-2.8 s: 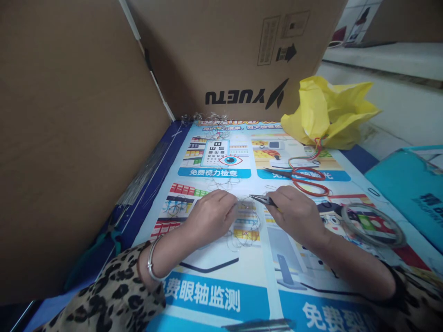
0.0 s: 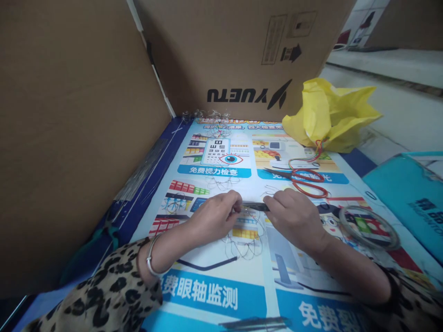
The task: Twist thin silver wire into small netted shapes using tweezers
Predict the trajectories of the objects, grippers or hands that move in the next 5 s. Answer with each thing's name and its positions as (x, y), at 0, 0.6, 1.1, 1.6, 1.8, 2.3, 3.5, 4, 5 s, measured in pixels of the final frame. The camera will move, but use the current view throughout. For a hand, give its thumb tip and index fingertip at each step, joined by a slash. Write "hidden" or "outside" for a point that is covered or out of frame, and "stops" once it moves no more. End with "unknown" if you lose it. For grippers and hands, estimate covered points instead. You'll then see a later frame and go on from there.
silver wire net: (244, 231) (245, 224) (242, 221) (243, 222) (244, 221) (240, 222) (234, 232) stops
left hand: (232, 213)/(239, 209) (238, 210)/(244, 211) (237, 206)/(244, 206) (237, 207)/(242, 204) (237, 208)/(242, 205) (236, 208)/(241, 211) (234, 214)/(234, 221) (236, 210)/(237, 220) (235, 211)/(239, 219)

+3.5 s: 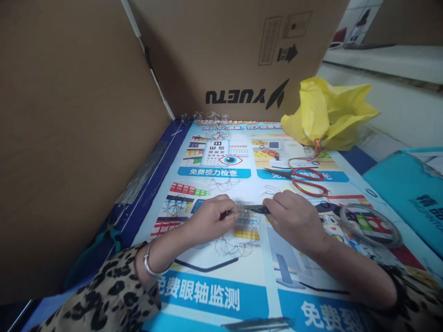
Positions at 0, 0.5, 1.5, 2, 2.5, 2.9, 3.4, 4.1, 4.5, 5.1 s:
needle-nose pliers: (260, 209) (261, 209) (261, 207) (261, 206) (266, 202) (259, 210) stops
silver wire net: (235, 232) (235, 232) (238, 232) (237, 232) (237, 223) (239, 229) stops
left hand: (235, 215)/(235, 222) (236, 211)/(237, 221) (235, 212)/(239, 220) (233, 213)/(238, 219) (232, 206)/(234, 212) (233, 211)/(239, 216) (234, 214)/(241, 221) (234, 215)/(239, 223) (237, 213)/(239, 220) (233, 216)/(235, 223)
right hand: (269, 206)/(269, 210) (269, 206)/(268, 211) (266, 208)/(266, 209) (265, 207)/(266, 209) (270, 204)/(265, 200) (268, 208)/(264, 205) (269, 206)/(264, 205) (268, 207)/(265, 209) (264, 210)/(260, 210) (266, 211)/(261, 209)

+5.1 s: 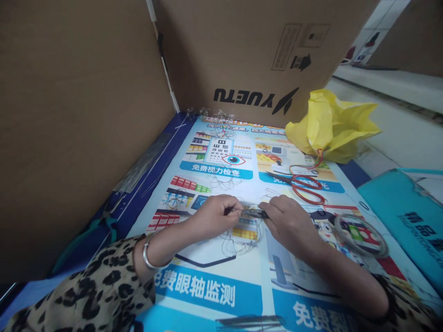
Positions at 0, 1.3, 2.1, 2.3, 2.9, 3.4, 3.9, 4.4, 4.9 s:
needle-nose pliers: (259, 214) (259, 213) (259, 218) (259, 220) (258, 223) (262, 213) (263, 210) (265, 207) (262, 211)
silver wire net: (241, 231) (239, 230) (235, 241) (234, 244) (233, 249) (236, 240) stops
left hand: (235, 215)/(237, 221) (234, 213)/(236, 219) (239, 219)/(238, 225) (238, 221)/(238, 227) (238, 224)/(240, 230) (238, 215)/(238, 222) (238, 217)/(238, 224) (239, 212)/(238, 219) (240, 214)/(240, 222)
right hand: (267, 213)/(261, 211) (268, 215)/(265, 212) (270, 214)/(267, 219) (270, 215)/(266, 221) (266, 217)/(265, 223) (271, 210)/(267, 211) (270, 209)/(265, 207) (269, 208)/(264, 204) (267, 210)/(261, 208)

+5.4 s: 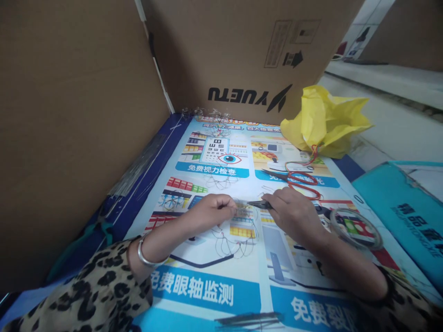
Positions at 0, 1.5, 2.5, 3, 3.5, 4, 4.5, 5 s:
needle-nose pliers: (263, 205) (262, 203) (254, 205) (253, 206) (254, 210) (257, 208) (258, 199) (257, 190)
silver wire net: (234, 232) (240, 220) (241, 225) (246, 234) (250, 242) (245, 237) (249, 237) (251, 224)
left hand: (235, 210)/(235, 217) (233, 204)/(235, 193) (240, 198)/(237, 206) (243, 203)/(244, 210) (247, 206)/(242, 215) (243, 205)/(240, 211) (246, 205)/(245, 213) (237, 206)/(248, 211)
right hand: (269, 202)/(264, 200) (266, 204)/(264, 204) (250, 213)/(246, 202) (253, 212)/(253, 214) (250, 215)/(257, 219) (253, 217)/(255, 218) (250, 208)/(254, 212) (250, 196)/(248, 197)

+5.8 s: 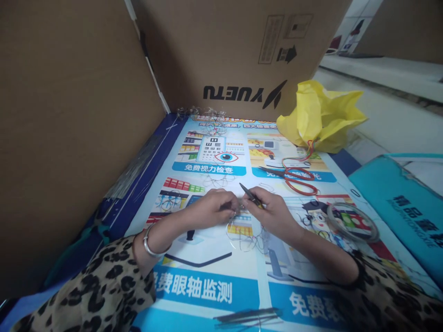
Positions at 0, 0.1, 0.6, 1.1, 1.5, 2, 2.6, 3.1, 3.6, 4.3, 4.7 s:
needle-nose pliers: (252, 196) (252, 197) (253, 198) (251, 200) (246, 206) (246, 210) (248, 207) (251, 207) (251, 207) (251, 200) (248, 202)
silver wire net: (245, 228) (245, 227) (246, 224) (244, 228) (233, 230) (236, 234) (235, 232) (233, 230) (233, 229) (228, 218) (227, 219)
left hand: (232, 212)/(235, 213) (231, 211)/(235, 212) (235, 211)/(244, 208) (244, 208)/(244, 209) (233, 199)/(235, 206) (235, 205)/(234, 211) (235, 199)/(234, 206) (235, 197)/(233, 207) (233, 196)/(235, 204) (227, 189)/(232, 197) (228, 191)/(231, 200)
right hand: (246, 200)/(246, 204) (246, 200)/(246, 203) (249, 200)/(248, 198) (247, 204)/(246, 201) (244, 215)/(240, 208) (249, 217)/(250, 216) (247, 214)/(247, 214) (248, 215)/(248, 213) (245, 214)/(245, 214) (252, 205)/(248, 198) (249, 208)/(247, 201)

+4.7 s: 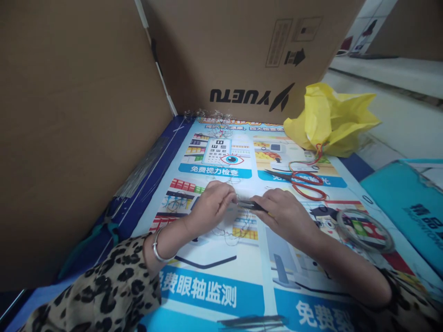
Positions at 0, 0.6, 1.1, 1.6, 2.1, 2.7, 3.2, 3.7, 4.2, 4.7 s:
silver wire net: (233, 222) (232, 224) (233, 223) (232, 224) (231, 223) (231, 228) stops
left hand: (234, 194)/(237, 203) (235, 196)/(238, 204) (235, 196)/(238, 204) (235, 206)/(239, 202) (235, 203)/(239, 202) (236, 207)/(239, 210) (235, 211)/(238, 216) (232, 209)/(236, 214) (237, 211)/(239, 210) (238, 200)/(236, 207)

